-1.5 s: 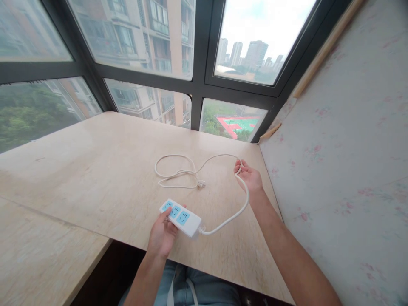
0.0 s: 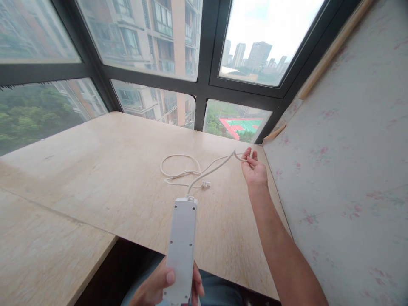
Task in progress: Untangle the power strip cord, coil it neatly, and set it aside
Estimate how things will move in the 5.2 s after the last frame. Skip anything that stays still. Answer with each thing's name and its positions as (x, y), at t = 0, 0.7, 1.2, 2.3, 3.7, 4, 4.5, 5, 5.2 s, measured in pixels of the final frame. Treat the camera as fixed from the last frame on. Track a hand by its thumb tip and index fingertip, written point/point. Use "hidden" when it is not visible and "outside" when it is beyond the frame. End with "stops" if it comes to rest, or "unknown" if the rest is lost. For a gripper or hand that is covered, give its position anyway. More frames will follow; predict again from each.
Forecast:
white power strip with cord: (182, 250) (123, 225) (125, 204) (205, 237) (217, 254) (225, 259) (224, 251) (225, 241) (230, 236)
left hand: (178, 268)/(200, 276) (117, 229)/(131, 210) (124, 198)/(123, 200) (217, 238)/(226, 235) (234, 239)/(232, 232) (237, 229)/(235, 221) (232, 209)/(231, 209) (234, 206)/(231, 206) (235, 201)/(231, 206)
right hand: (246, 159)/(255, 152) (253, 159)/(259, 149) (253, 162)/(256, 149) (242, 166)/(241, 156) (210, 179)/(205, 177) (205, 189)/(199, 188) (210, 192)/(210, 193) (230, 212)/(218, 197) (230, 221)/(222, 189)

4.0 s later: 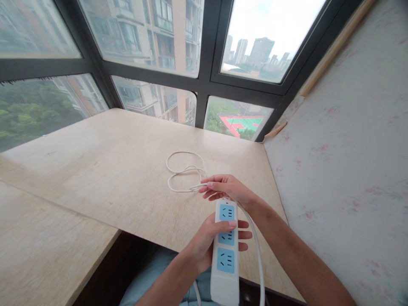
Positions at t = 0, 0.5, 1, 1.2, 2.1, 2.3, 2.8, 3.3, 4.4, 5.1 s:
white power strip with cord: (226, 250) (224, 243) (226, 234) (230, 229) (253, 196) (246, 185) (244, 185) (224, 170) (150, 122) (126, 131)
left hand: (237, 222)/(235, 215) (232, 203)/(231, 204) (234, 200)/(231, 201) (235, 196)/(231, 201) (230, 171)/(227, 183) (229, 159)/(225, 179) (253, 195)/(242, 183) (233, 170)/(226, 171) (146, 114)/(156, 117) (119, 123)/(133, 123)
right hand: (206, 184)/(200, 183) (211, 187)/(211, 188) (231, 206)/(219, 192) (231, 215)/(223, 185) (258, 175)/(253, 159) (262, 163)/(260, 152) (261, 166)/(261, 163) (261, 166)/(248, 166) (254, 161)/(251, 155) (290, 152)/(303, 140)

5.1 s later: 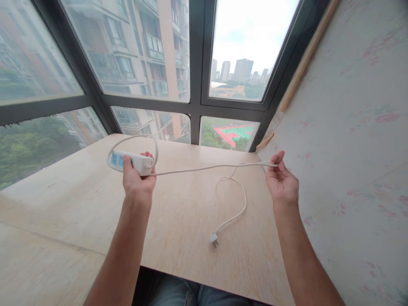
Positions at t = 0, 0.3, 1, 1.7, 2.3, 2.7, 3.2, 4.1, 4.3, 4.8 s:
white power strip with cord: (132, 163) (93, 173) (107, 182) (173, 218) (194, 220) (203, 213) stops
right hand: (278, 164)/(287, 153) (293, 155)/(302, 145) (290, 117)/(298, 113) (252, 138)/(249, 136) (208, 167)/(211, 165) (210, 179)/(214, 176) (216, 182)/(220, 180) (217, 161)/(214, 158) (217, 160)/(215, 158) (221, 175)/(220, 172)

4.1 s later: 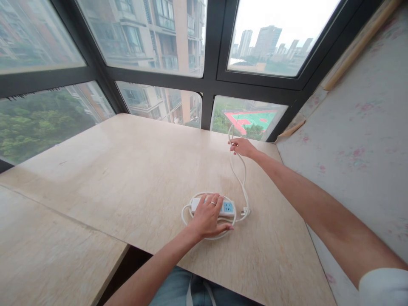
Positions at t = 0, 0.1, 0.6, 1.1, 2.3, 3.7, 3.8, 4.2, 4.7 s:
white power strip with cord: (213, 207) (213, 206) (213, 206) (213, 207) (212, 207) (240, 197) (245, 196) (260, 201) (261, 197)
left hand: (233, 227)/(225, 199) (232, 226)/(225, 197) (234, 265)/(227, 236) (225, 252)/(222, 241) (187, 196)/(186, 198) (182, 215)/(176, 221) (188, 220)/(186, 217) (202, 201)/(196, 202) (202, 198)/(201, 194)
right hand: (231, 150)/(228, 146) (231, 149)/(228, 146) (234, 167)/(233, 163) (220, 170)/(213, 163) (215, 214)/(214, 192) (241, 203)/(246, 200) (246, 203)/(251, 202) (260, 208)/(267, 208) (261, 205)/(269, 206)

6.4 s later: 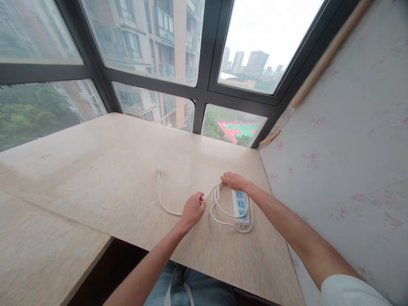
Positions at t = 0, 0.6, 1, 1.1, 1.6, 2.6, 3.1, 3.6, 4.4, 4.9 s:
white power strip with cord: (240, 206) (231, 197) (231, 202) (230, 203) (230, 203) (219, 199) stops
left hand: (203, 201)/(204, 196) (200, 191)/(194, 191) (196, 180)/(195, 183) (199, 176)/(198, 179) (212, 166)/(210, 170) (202, 191)/(202, 192) (213, 193)/(204, 190) (210, 186)/(205, 189) (224, 178)/(218, 179) (224, 175)/(218, 180)

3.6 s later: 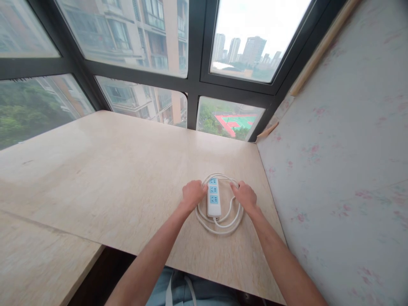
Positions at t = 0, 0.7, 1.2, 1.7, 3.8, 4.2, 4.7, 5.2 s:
left hand: (205, 185)/(201, 188) (220, 175)/(214, 176) (220, 172)/(214, 177) (221, 172)/(215, 178) (219, 175)/(218, 171) (216, 173)/(218, 174) (218, 175)/(218, 176) (209, 175)/(205, 168)
right hand: (232, 184)/(237, 187) (230, 177)/(232, 183) (222, 174)/(223, 176) (221, 174)/(225, 181) unknown

